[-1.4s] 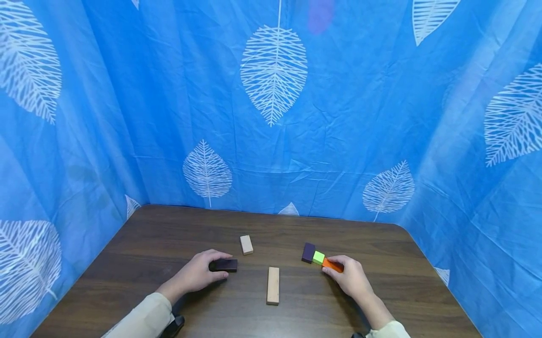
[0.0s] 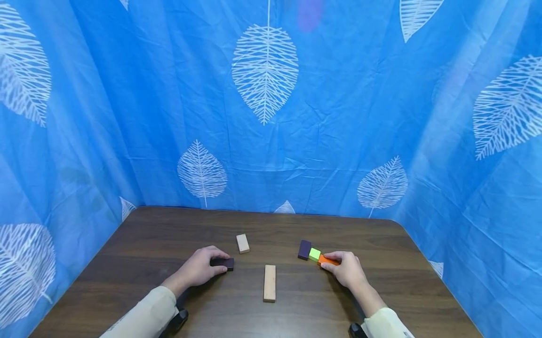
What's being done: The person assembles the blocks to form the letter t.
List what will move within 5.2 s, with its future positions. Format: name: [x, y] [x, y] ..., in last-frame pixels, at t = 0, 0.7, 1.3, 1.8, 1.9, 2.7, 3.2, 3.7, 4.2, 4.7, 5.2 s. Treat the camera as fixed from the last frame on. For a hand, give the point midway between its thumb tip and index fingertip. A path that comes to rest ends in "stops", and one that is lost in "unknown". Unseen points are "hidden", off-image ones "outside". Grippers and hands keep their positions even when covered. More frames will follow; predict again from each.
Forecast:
dark purple block: [223, 264] [239, 258] [256, 258] [261, 259] stops
left hand: [230, 266] [245, 259] [261, 258] [266, 261] [266, 261] [272, 264] stops
right hand: [326, 262] [325, 262] [325, 262] [326, 262] [326, 262] [326, 263] [326, 263] [325, 258] [321, 249] [311, 250] [310, 248]

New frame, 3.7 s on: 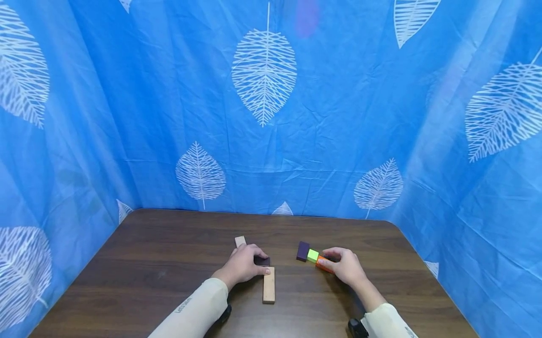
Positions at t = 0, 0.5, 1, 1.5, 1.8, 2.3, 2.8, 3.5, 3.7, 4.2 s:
dark purple block: [303, 251] [303, 251] [303, 251] [303, 250] [301, 251] [299, 254] [300, 261] [298, 258] [295, 257] [283, 260]
right hand: [323, 259] [319, 250] [310, 251] [308, 249] [303, 250] [301, 254] [302, 260] [304, 260] [301, 259] [289, 262]

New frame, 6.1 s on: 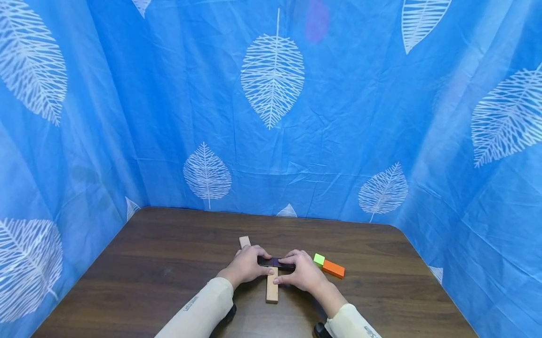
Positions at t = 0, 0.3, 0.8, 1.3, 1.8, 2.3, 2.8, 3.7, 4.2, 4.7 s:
short natural wood block: [245, 242] [245, 242] [245, 242] [245, 242] [245, 242] [245, 242] [245, 242] [245, 244] [248, 242] [268, 243]
left hand: [274, 268] [274, 268] [274, 268] [257, 247] [274, 266] [276, 268] [275, 268] [247, 247] [249, 244] [268, 245]

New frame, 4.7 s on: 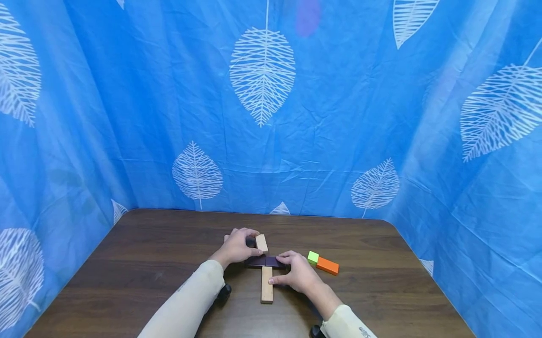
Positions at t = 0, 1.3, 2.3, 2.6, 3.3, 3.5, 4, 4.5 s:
left hand: [262, 245] [268, 246] [270, 265] stops
right hand: [274, 270] [274, 270] [275, 271] [275, 271] [292, 258] [309, 257] [317, 261] [313, 260]

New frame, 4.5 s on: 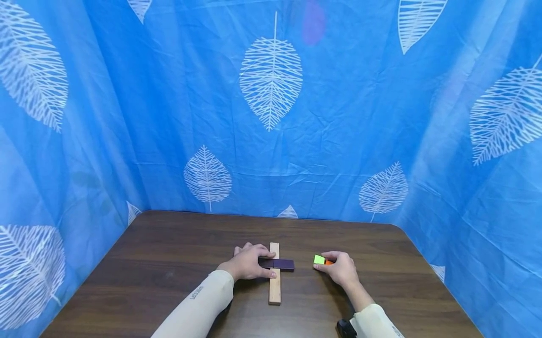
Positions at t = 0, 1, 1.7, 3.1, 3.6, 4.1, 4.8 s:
lime green cube: [319, 261] [296, 296] [275, 310] stops
right hand: [321, 262] [295, 303] [275, 319] [328, 267] [341, 264] [338, 271] [339, 271]

